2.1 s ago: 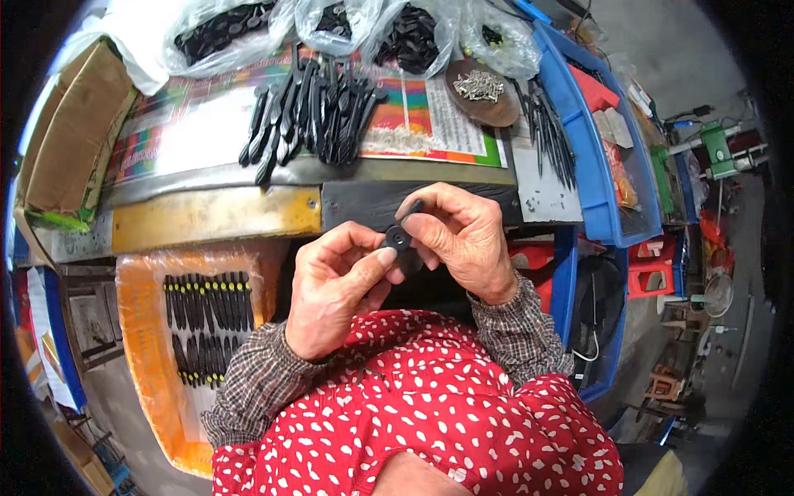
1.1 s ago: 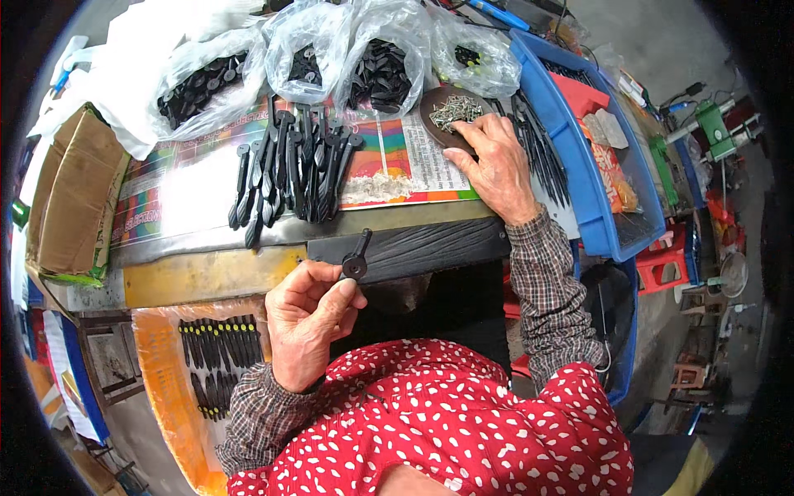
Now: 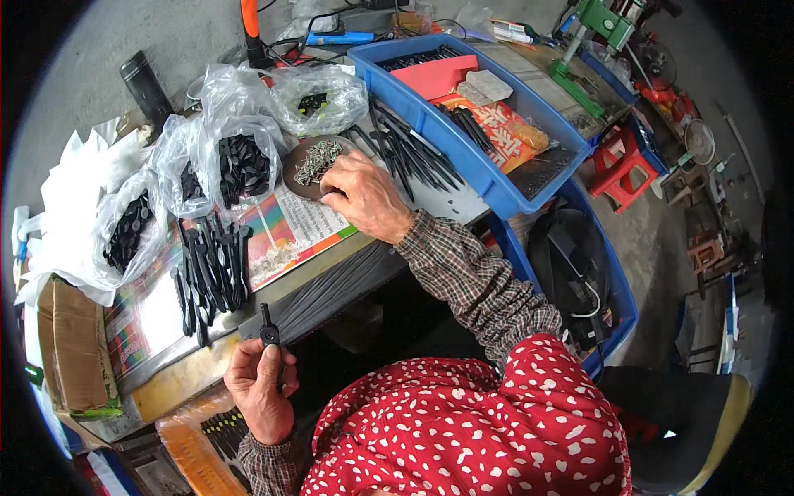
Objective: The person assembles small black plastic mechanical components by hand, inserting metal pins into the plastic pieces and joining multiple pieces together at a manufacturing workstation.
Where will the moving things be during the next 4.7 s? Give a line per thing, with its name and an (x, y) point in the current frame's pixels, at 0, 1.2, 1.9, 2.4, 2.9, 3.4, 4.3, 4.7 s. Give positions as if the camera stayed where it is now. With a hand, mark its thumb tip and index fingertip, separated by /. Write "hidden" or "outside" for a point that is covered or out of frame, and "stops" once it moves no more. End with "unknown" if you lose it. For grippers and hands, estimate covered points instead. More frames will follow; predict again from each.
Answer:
black plastic handle piece with round hub: (270, 336) (295, 330) (281, 337) (281, 336) (279, 335) (278, 332) (281, 335) (282, 337)
small metal pin: hidden (306, 324) (286, 338) (284, 336) hidden hidden hidden hidden
left hand: (270, 348)/(269, 347) (297, 347)/(298, 341) (284, 353)/(286, 347) (285, 351)/(290, 350) (286, 349)/(286, 346) (284, 349)/(288, 346) stops
right hand: (328, 198)/(333, 189) (312, 319)/(310, 314) (296, 342)/(290, 331) (295, 341)/(288, 330) (292, 341)/(288, 330) (278, 338)/(276, 325) (278, 329)/(280, 325) (279, 333)/(285, 334)

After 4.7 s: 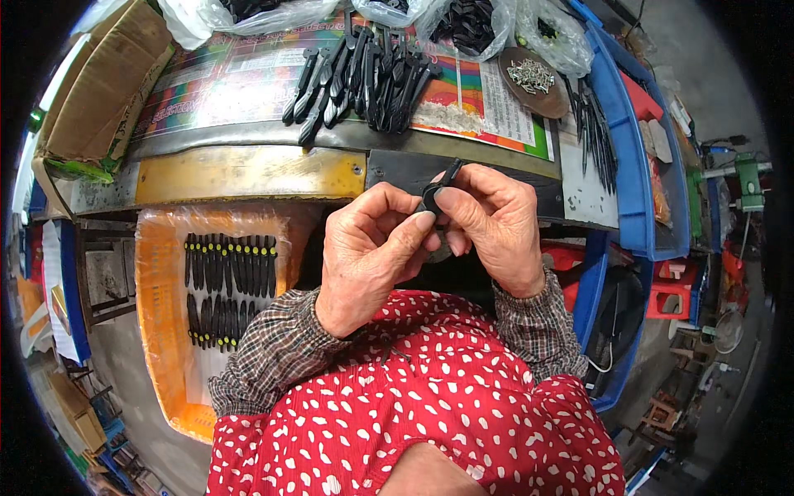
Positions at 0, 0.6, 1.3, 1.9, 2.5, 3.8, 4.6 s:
black plastic handle piece with round hub: (433, 197) (435, 211) (433, 210) (414, 195) (392, 179) hidden (395, 186)
left hand: (426, 217)/(427, 218) (425, 213)/(423, 234) (423, 237)/(415, 206) (399, 213)/(402, 198) (378, 202)/(378, 184) unknown
right hand: (440, 191)/(433, 196) (443, 190)/(434, 190) (442, 186)/(444, 187) (446, 194)/(452, 183) (528, 91)/(532, 84) (483, 53)/(480, 40) (567, 57)/(568, 49)

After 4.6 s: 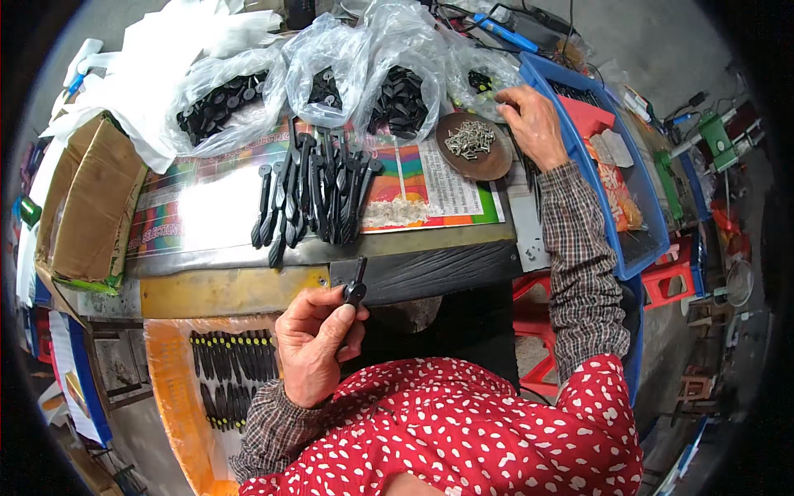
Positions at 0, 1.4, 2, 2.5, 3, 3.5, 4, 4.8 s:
black plastic handle piece with round hub: (355, 293) (354, 293) (354, 295) (331, 290) (333, 292) (341, 288) stops
left hand: (346, 312)/(341, 295) (347, 311)/(344, 299) (346, 313)/(344, 301) (319, 307)/(321, 296) (322, 312)/(322, 297) (333, 308)/(331, 295) stops
right hand: (503, 106)/(503, 96) (480, 89)/(479, 83) (446, 89)/(448, 83) (414, 133)/(417, 123) (486, 142)/(489, 134) (494, 90)/(494, 85) (481, 95)/(479, 88) (473, 95)/(470, 88)

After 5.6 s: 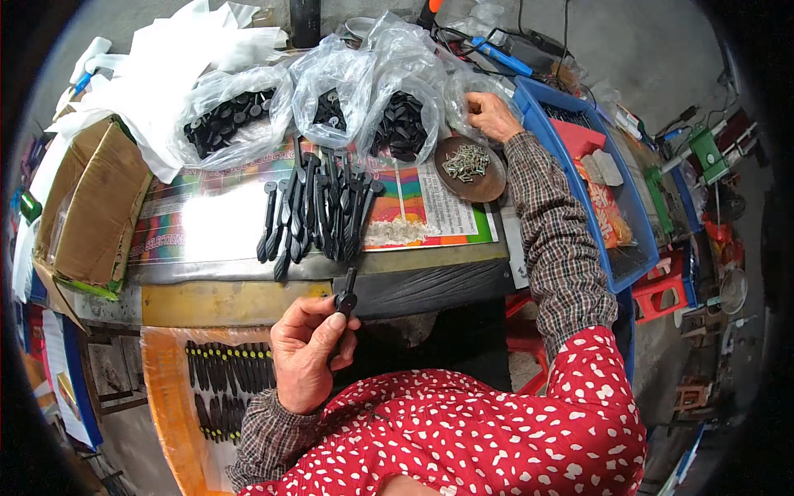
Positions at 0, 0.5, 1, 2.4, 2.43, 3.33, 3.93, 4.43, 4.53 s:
black plastic handle piece with round hub: (346, 300) (347, 301) (347, 306) (370, 318) (370, 317) (371, 323) (371, 315) stops
round black cap with yellow center: hidden hidden (452, 174) (380, 322) (379, 322) (376, 328) (377, 320) stops
left hand: (339, 320)/(336, 308) (338, 319)/(337, 308) (339, 322)/(336, 310) (361, 336)/(364, 321) (361, 336)/(365, 321) (361, 340)/(363, 326) (360, 335)/(358, 320) stops
right hand: (468, 120)/(463, 108) (469, 110)/(468, 104) (458, 175)/(455, 166) (383, 324)/(388, 299) (383, 324)/(389, 298) (384, 324)/(388, 278) (395, 316)/(376, 299) (388, 317)/(379, 303) (394, 315)/(384, 298)

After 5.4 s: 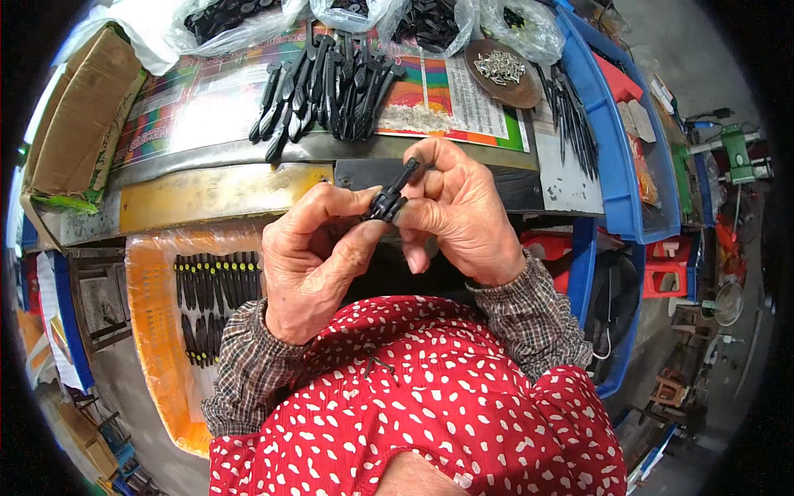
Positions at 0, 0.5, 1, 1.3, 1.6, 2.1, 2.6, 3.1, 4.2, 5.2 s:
black plastic handle piece with round hub: (386, 205) (378, 198) (371, 195) (368, 196) (373, 193) (378, 199) (384, 206) (386, 212) (369, 206) (384, 212)
round black cap with yellow center: (396, 210) (388, 204) (380, 202) (377, 204) (383, 207) (390, 211) (394, 215) (393, 218) (376, 215) (392, 218)
left hand: (377, 227)/(379, 206) (367, 222)/(365, 205) (361, 218)/(363, 202) (357, 219)/(361, 200) (358, 218)/(367, 198) (363, 224)/(371, 205) (367, 230)/(371, 212) (378, 232)/(379, 209) (361, 227)/(361, 210) (370, 234)/(373, 216)
right hand: (393, 209)/(412, 176) (388, 213)/(398, 186) (387, 216)/(397, 184) (380, 220)/(391, 187) (389, 214)/(397, 189) (390, 217)/(393, 194) (397, 217)/(413, 167) (397, 215)/(421, 162) (385, 227)/(389, 199) (395, 224)/(403, 196)

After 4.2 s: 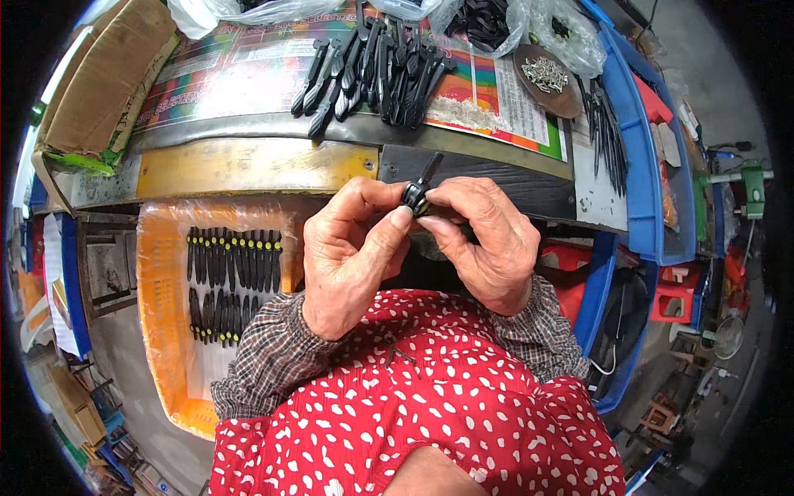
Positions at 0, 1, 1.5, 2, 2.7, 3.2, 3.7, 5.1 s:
black plastic handle piece with round hub: (414, 196) (429, 204) (425, 201) (418, 201) (419, 199) (416, 191) (412, 186) (415, 197)
round black cap with yellow center: (422, 206) (437, 211) (432, 209) (429, 207) (429, 201) (426, 194) (423, 190) (427, 200)
right hand: (428, 219)/(438, 191) (439, 217)/(450, 190) (432, 216)/(454, 184) (428, 225)/(441, 191) (422, 222)/(442, 184) (411, 210)/(440, 179) (403, 203)/(435, 179) (418, 218)/(441, 178)

